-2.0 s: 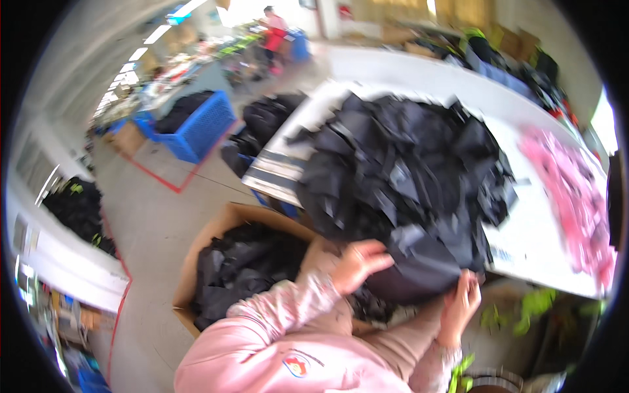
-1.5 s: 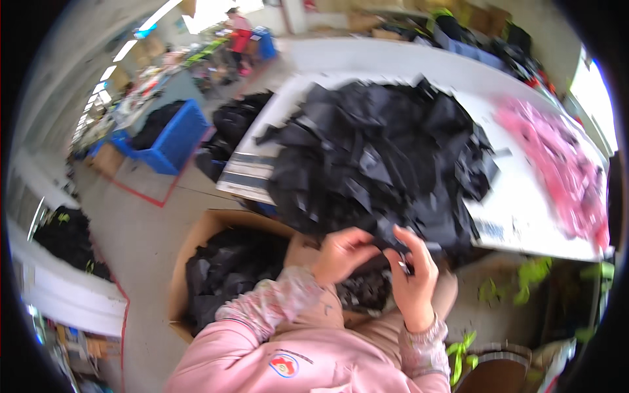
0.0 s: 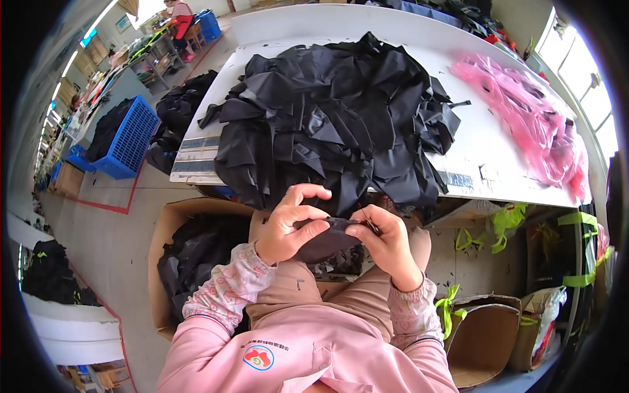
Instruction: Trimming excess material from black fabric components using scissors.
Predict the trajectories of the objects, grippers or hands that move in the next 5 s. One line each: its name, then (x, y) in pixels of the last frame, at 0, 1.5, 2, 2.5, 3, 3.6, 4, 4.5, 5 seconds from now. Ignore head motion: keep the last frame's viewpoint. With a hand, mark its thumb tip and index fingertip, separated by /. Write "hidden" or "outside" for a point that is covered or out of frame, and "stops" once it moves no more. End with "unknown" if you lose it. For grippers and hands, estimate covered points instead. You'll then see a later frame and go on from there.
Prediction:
small metal thread snips: (372, 227) (361, 225) (349, 240) (334, 241) (339, 240) (341, 240) (347, 244) (349, 252) (353, 250)
black fabric piece: (327, 241) (332, 259) (325, 217) (323, 216) (322, 217) (326, 220) (333, 234) (336, 245) (340, 248)
left hand: (328, 228)/(328, 220) (336, 246)/(338, 238) (321, 231)/(321, 225) (324, 239)/(323, 233) (325, 240)/(324, 234) (326, 246)/(326, 239) (321, 246)/(325, 239) (324, 258)/(328, 250) (327, 263)/(331, 257)
right hand: (353, 228)/(357, 227) (343, 232)/(348, 216) (341, 252)/(343, 250) (326, 253)/(337, 251) (328, 251)/(341, 249) (331, 251)/(342, 252) (339, 258)/(350, 254) (346, 264)/(363, 253) (349, 263)/(366, 257)

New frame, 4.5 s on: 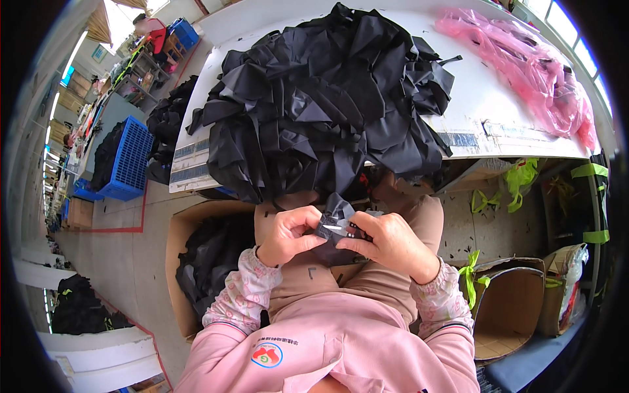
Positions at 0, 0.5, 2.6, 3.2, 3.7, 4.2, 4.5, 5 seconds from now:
small metal thread snips: (347, 232) (352, 229) (361, 241) (349, 239) (348, 239) (383, 227) (367, 225) (365, 229)
black fabric piece: (333, 226) (337, 229) (335, 261) (342, 235) (342, 233) (271, 219) (206, 256) hidden
left hand: (322, 241)/(325, 233) (326, 246)/(329, 239) (325, 257)/(328, 255) (330, 239)/(334, 232) (331, 239)/(335, 232) (238, 213)/(234, 209) (184, 263)/(178, 259) (269, 296)/(262, 288)
right hand: (345, 245)/(363, 231) (348, 243)/(367, 234) (354, 261)/(368, 248) (343, 255)/(357, 238) (342, 252)/(359, 242) (372, 237)/(390, 237) (364, 234)/(374, 232) (360, 241)/(370, 235)

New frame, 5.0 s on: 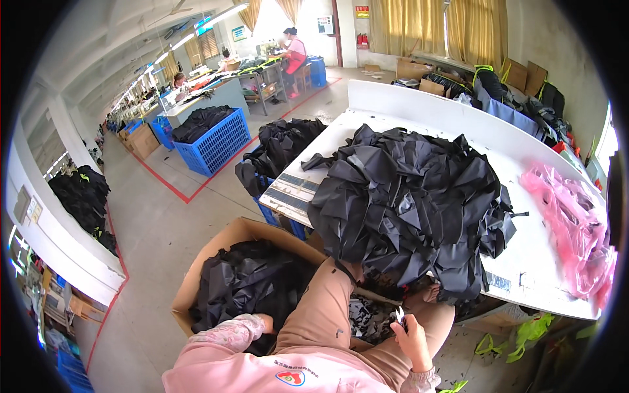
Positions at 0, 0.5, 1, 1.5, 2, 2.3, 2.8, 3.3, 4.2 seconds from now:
small metal thread snips: (401, 319) (397, 322) (392, 326) (390, 322) (399, 324) (398, 324) (397, 325) (395, 328) (388, 336)
right hand: (393, 326)/(401, 325) (387, 325)/(392, 326) (388, 330)/(394, 330) (387, 324)/(390, 328) (393, 324)/(398, 327) (393, 325)/(399, 327) (389, 327)/(397, 330) (388, 330)/(397, 334) (381, 335)/(389, 339)

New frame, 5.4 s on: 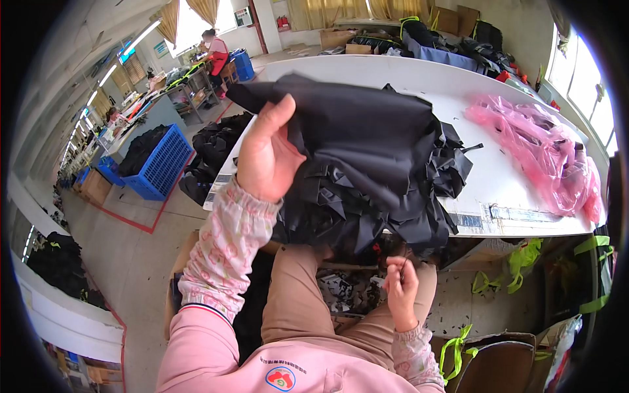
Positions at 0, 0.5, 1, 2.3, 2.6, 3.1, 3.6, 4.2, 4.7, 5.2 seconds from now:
small metal thread snips: (401, 276) (389, 259) hidden (425, 252) (439, 257) (435, 276) (389, 270) (390, 279) (380, 266) (385, 257)
black fabric piece: (354, 133) (361, 205) (390, 286) (355, 268) (371, 273) (365, 261) (361, 271) (355, 289) stops
left hand: (285, 101)/(302, 88) (323, 199)/(325, 181) (277, 315)/(299, 315) (344, 245)/(348, 240) (349, 260)/(353, 252) (358, 262)/(355, 218) (359, 270)/(364, 257) (356, 272)/(360, 272) (346, 276)/(354, 267) (349, 284)/(355, 274)
right hand: (392, 267)/(390, 261) (376, 255)/(380, 267) (440, 222)/(437, 219) (407, 252)/(415, 232) (416, 258)/(428, 240) (418, 263)/(426, 246) (372, 268)/(378, 263) (372, 279)/(377, 275) (365, 267)/(370, 266) (363, 268)/(365, 264)

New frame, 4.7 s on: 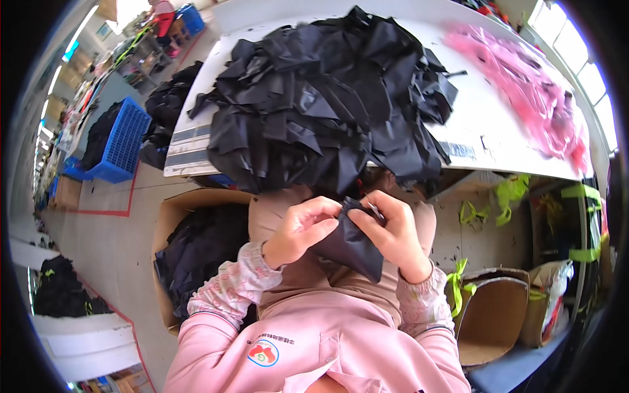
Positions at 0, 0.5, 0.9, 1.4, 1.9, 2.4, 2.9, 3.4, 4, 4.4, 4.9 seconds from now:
small metal thread snips: (376, 212) (382, 201) (377, 200) (349, 220) (346, 225) (350, 226) (350, 227) (356, 225) (363, 234) (360, 237) (362, 242)
black fabric piece: (349, 241) (348, 243) (350, 236) (328, 195) (329, 203) (331, 204) (333, 207) (331, 208) (343, 231) (343, 234) (343, 242)
left hand: (337, 229)/(345, 216) (342, 237)/(347, 225) (340, 238)/(343, 226) (327, 215)/(330, 209) (329, 223)/(333, 217) (332, 226)/(333, 221) (337, 231)/(338, 224) (335, 232)/(337, 225) (334, 245)/(338, 238) (336, 251)/(341, 245) (336, 257)/(342, 249)
right hand: (358, 216)/(364, 213) (356, 217)/(358, 211) (356, 201)/(364, 189) (343, 237)/(346, 242) (334, 237)/(350, 233) (338, 236)/(353, 236) (340, 237)/(354, 238) (345, 235)/(354, 237) (356, 250)/(374, 240) (356, 253)/(376, 242) (359, 256)/(375, 249)

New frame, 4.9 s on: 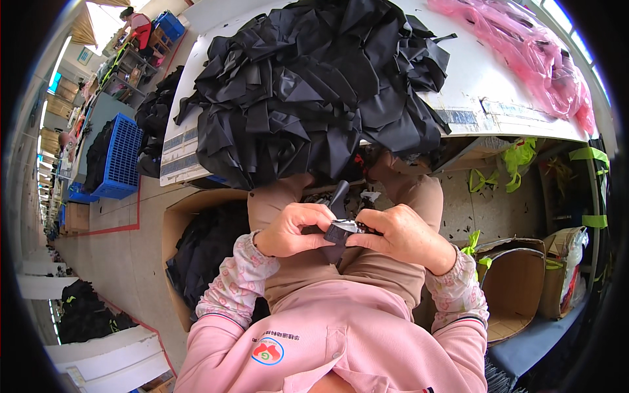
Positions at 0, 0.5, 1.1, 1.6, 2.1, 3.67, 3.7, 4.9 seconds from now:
small metal thread snips: (356, 227) (359, 240) (348, 252) (352, 254) (351, 232) (369, 205) (367, 206) (388, 178)
black fabric piece: (336, 228) (335, 256) (332, 274) (334, 275) (343, 211) hidden hidden hidden
left hand: (330, 245)/(335, 236) (316, 258)/(323, 254) (313, 267)/(317, 266) (319, 272)/(321, 266) (335, 227)/(341, 217) (217, 275)/(214, 270) (222, 264)/(220, 258) (286, 148)/(283, 140)
right hand: (353, 243)/(371, 233) (358, 258)/(372, 241) (351, 269)/(363, 249) (353, 273)/(363, 253) (347, 246)/(366, 231) (364, 217)/(377, 209) (362, 217)/(374, 209) (378, 184)/(359, 183)

